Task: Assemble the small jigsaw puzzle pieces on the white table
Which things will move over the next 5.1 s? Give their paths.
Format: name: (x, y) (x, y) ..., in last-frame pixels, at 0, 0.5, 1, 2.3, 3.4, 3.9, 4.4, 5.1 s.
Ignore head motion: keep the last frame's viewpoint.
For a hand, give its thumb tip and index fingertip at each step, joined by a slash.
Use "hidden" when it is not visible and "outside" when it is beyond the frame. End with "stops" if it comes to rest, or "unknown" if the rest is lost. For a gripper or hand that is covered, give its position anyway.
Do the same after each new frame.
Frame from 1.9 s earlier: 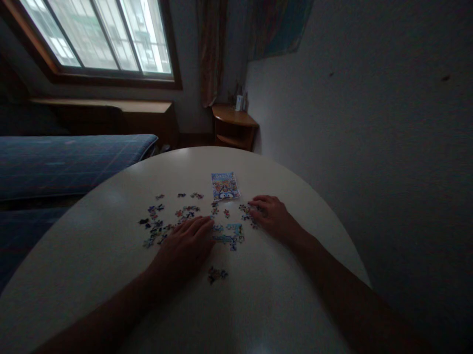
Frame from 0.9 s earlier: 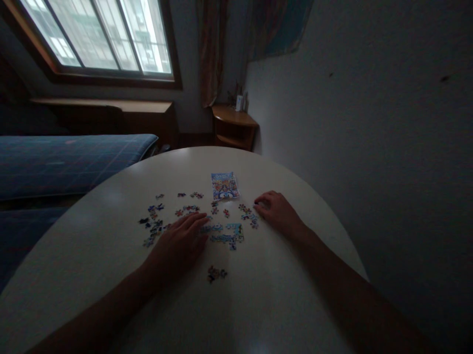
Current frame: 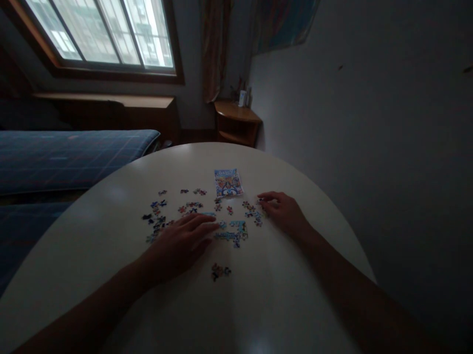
left hand: (208, 238)/(220, 228) (216, 253)/(232, 247) (215, 254)/(230, 249) (216, 257)/(232, 238) (203, 227)/(208, 222) (198, 224)/(200, 225) (201, 225)/(208, 223) (187, 228)/(192, 224)
right hand: (262, 203)/(257, 197) (262, 203)/(257, 199) (261, 203)/(257, 199) (259, 204)/(256, 200) (260, 204)/(256, 199) (263, 201)/(258, 198) (262, 206)/(259, 205) (261, 214)/(255, 211)

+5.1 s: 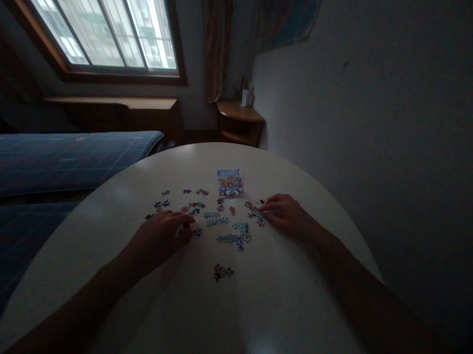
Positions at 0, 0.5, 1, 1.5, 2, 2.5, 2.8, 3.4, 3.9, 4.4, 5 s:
small blue patterned puzzle piece: (261, 222) (261, 222) (261, 222) (261, 222) (247, 218) (230, 229) (229, 230) (232, 229) (236, 230) hidden hidden
left hand: (190, 227)/(195, 224) (199, 230)/(203, 227) (193, 233)/(196, 233) (192, 235)/(198, 235) (203, 229)/(207, 222) (220, 235)/(227, 233) (222, 232)/(225, 234) (225, 238)/(233, 233) (232, 255)/(239, 237) (234, 264)/(244, 236) (224, 248)/(232, 228)
right hand: (264, 214)/(258, 211) (264, 216)/(260, 213) (266, 219)/(265, 214) (266, 219)/(266, 215) (249, 219)/(245, 218) (233, 229)/(230, 229) (234, 235)/(228, 225) (235, 237)/(231, 227) (241, 235)/(234, 226) (247, 232)/(239, 226) (247, 239)/(241, 234)

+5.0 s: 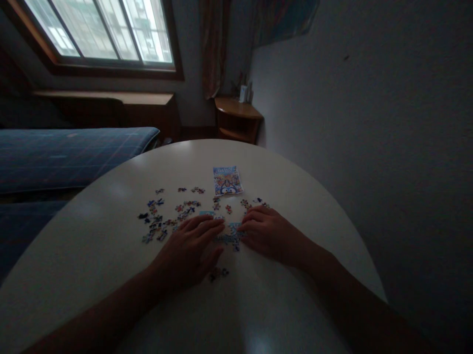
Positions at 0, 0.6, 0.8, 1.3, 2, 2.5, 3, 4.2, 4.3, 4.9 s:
left hand: (219, 248)/(228, 228) (213, 243)/(224, 230) (211, 242)/(223, 231) (213, 248)/(226, 234) (215, 228)/(221, 222) (216, 232)/(222, 230) (215, 233)/(222, 230) (215, 233)/(223, 231) (215, 233)/(223, 231) (198, 223)/(204, 222)
right hand: (243, 238)/(238, 234) (255, 217)/(249, 214) (245, 236)/(242, 220) (243, 242)/(238, 223) stops

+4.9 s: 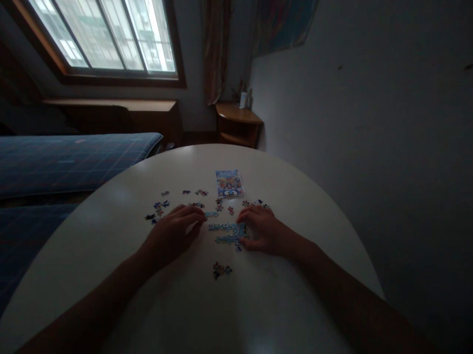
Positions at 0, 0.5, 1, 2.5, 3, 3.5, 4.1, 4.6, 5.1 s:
small teal puzzle piece: hidden (195, 232) (195, 232) (195, 232) (197, 234) (203, 238) (214, 235) (223, 237) (222, 238)
left hand: (202, 223)/(207, 223) (190, 236)/(195, 228) (191, 231)/(192, 233) (184, 225)/(184, 220) (196, 232)/(199, 231) (202, 233)/(200, 238) (208, 232)/(212, 234) (220, 234)/(225, 234) (222, 235)/(227, 234)
right hand: (243, 242)/(237, 225) (266, 208)/(261, 200) (273, 203)/(267, 200) (267, 207)/(262, 203) (264, 208)/(259, 203) (244, 229)/(238, 220) (239, 245)/(232, 230) (236, 251)/(229, 235) (235, 250)/(228, 235)

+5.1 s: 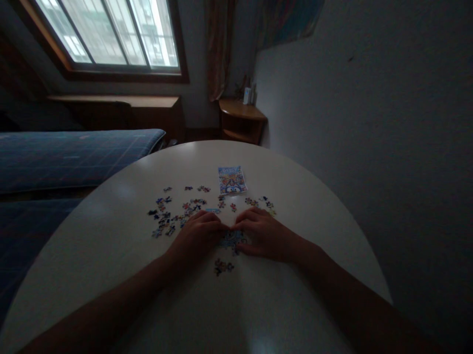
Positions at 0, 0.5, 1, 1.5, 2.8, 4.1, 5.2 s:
left hand: (224, 232)/(230, 231) (223, 231)/(225, 230) (223, 232)/(228, 232) (222, 236)/(230, 234) (221, 231)/(224, 231) (217, 236)/(219, 237) (188, 210)/(189, 213)
right hand: (238, 248)/(231, 232) (238, 247)/(231, 230) (238, 248)/(231, 230) (238, 247)/(232, 231) (238, 248)/(233, 231) (233, 228)/(227, 226) (251, 213)/(243, 211)

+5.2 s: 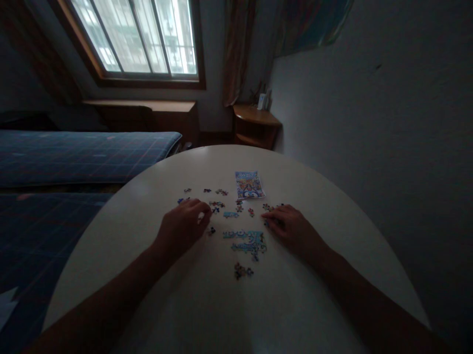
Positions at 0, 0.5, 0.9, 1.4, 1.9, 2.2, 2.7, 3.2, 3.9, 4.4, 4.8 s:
small blue and white puzzle piece: hidden (203, 225) (203, 225) (203, 225) (203, 225) (203, 225) (203, 222) (205, 222) (210, 224) (239, 237) (244, 238)
left hand: (208, 212)/(208, 215) (190, 203)/(192, 202) (183, 203)/(185, 201) (187, 213)/(188, 216) (187, 222)/(189, 222) (188, 220)/(190, 219) (202, 223)/(198, 224) (202, 225)/(205, 224) (208, 223)/(210, 227) (234, 235)/(237, 237) (239, 234)/(244, 236)
right hand: (269, 220)/(260, 217) (267, 221)/(261, 218) (269, 220)/(264, 217) (268, 221)/(264, 218) (269, 221)/(264, 219) (268, 221)/(264, 219) (268, 221)/(264, 220) (268, 222)/(264, 220) (267, 222)/(263, 221) (254, 243)/(249, 232) (253, 246)/(247, 235)

